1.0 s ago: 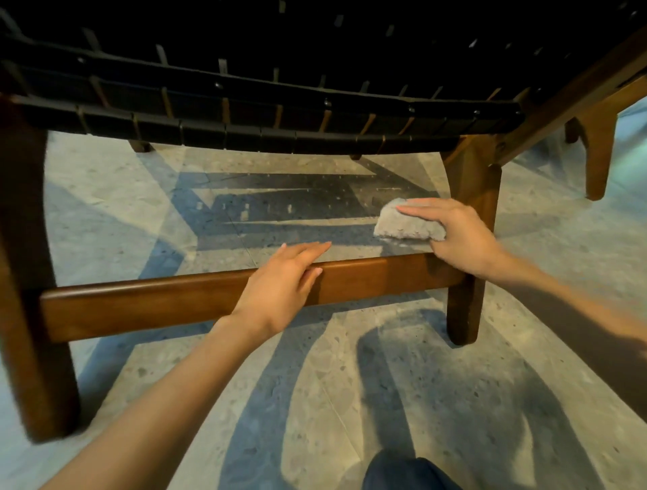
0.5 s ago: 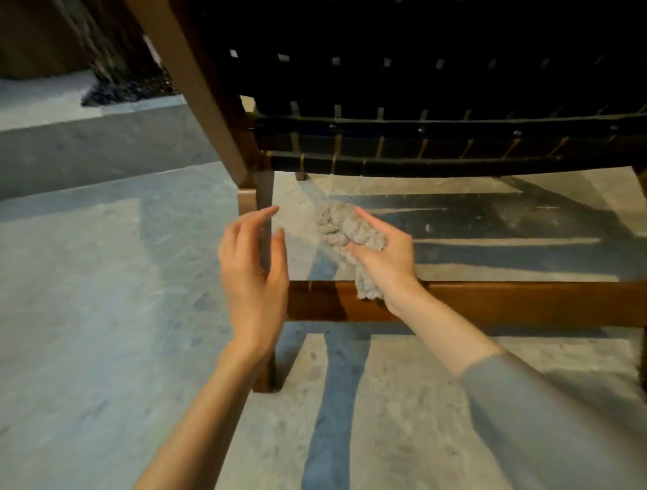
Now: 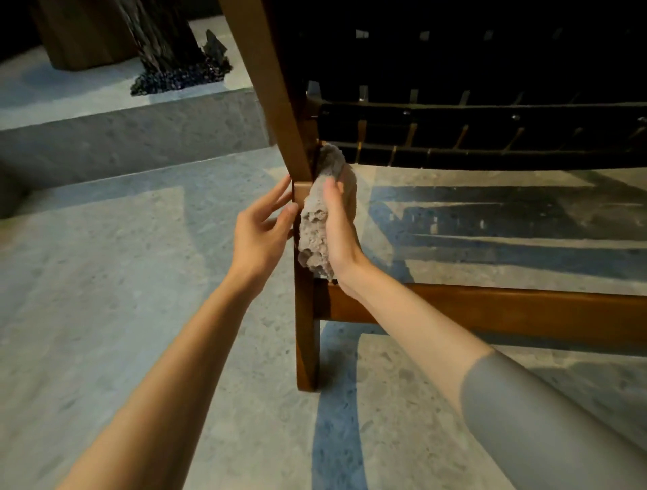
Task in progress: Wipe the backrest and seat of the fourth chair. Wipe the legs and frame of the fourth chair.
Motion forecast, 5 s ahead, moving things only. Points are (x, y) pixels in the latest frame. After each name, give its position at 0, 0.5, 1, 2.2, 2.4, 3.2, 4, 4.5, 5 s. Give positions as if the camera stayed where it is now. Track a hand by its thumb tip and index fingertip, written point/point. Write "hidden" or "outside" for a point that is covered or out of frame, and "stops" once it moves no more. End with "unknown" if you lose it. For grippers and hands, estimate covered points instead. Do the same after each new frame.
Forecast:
gray textured cloth: (319, 214) (328, 203) (330, 169) (377, 239) (440, 252) hidden hidden hidden hidden
left hand: (294, 207)/(287, 175) (300, 219)/(291, 180) (301, 219)/(292, 184) (314, 226)/(315, 203) (394, 244)/(391, 204) unknown
right hand: (322, 182)/(334, 179) (330, 208)/(323, 205) (329, 182)/(323, 178) (374, 228)/(383, 194) (439, 246)/(456, 209) unknown

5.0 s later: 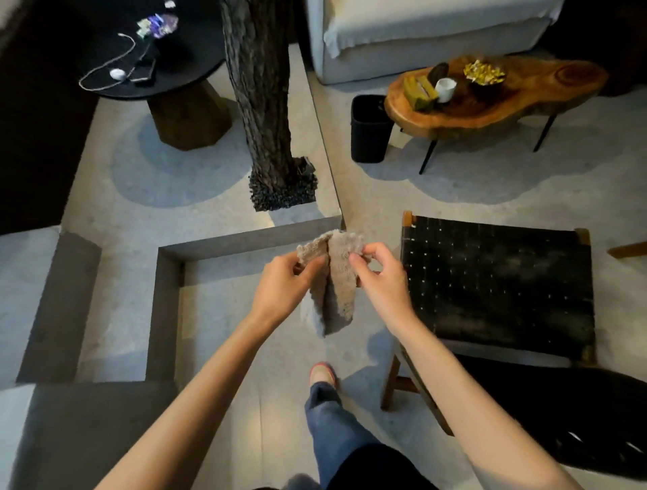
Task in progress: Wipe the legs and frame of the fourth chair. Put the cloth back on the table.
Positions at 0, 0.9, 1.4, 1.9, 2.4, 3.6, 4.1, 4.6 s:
gray textured cloth: (331, 278) (381, 118) (443, 70) (483, 52) (513, 37) (596, 7) (560, 66) (549, 81)
left hand: (320, 258)/(311, 278) (367, 86)/(363, 95) (434, 64)/(443, 67) (465, 51)/(479, 46) (503, 31)/(501, 29) (585, 5)/(584, 3) (552, 67)/(549, 67) (540, 69)/(532, 72)
right hand: (351, 254)/(353, 256) (424, 100)/(423, 106) (443, 75)/(449, 70) (489, 52)/(495, 47) (528, 37)/(531, 27) (612, 14)/(609, 13) (578, 73)/(574, 73) (564, 78)/(563, 79)

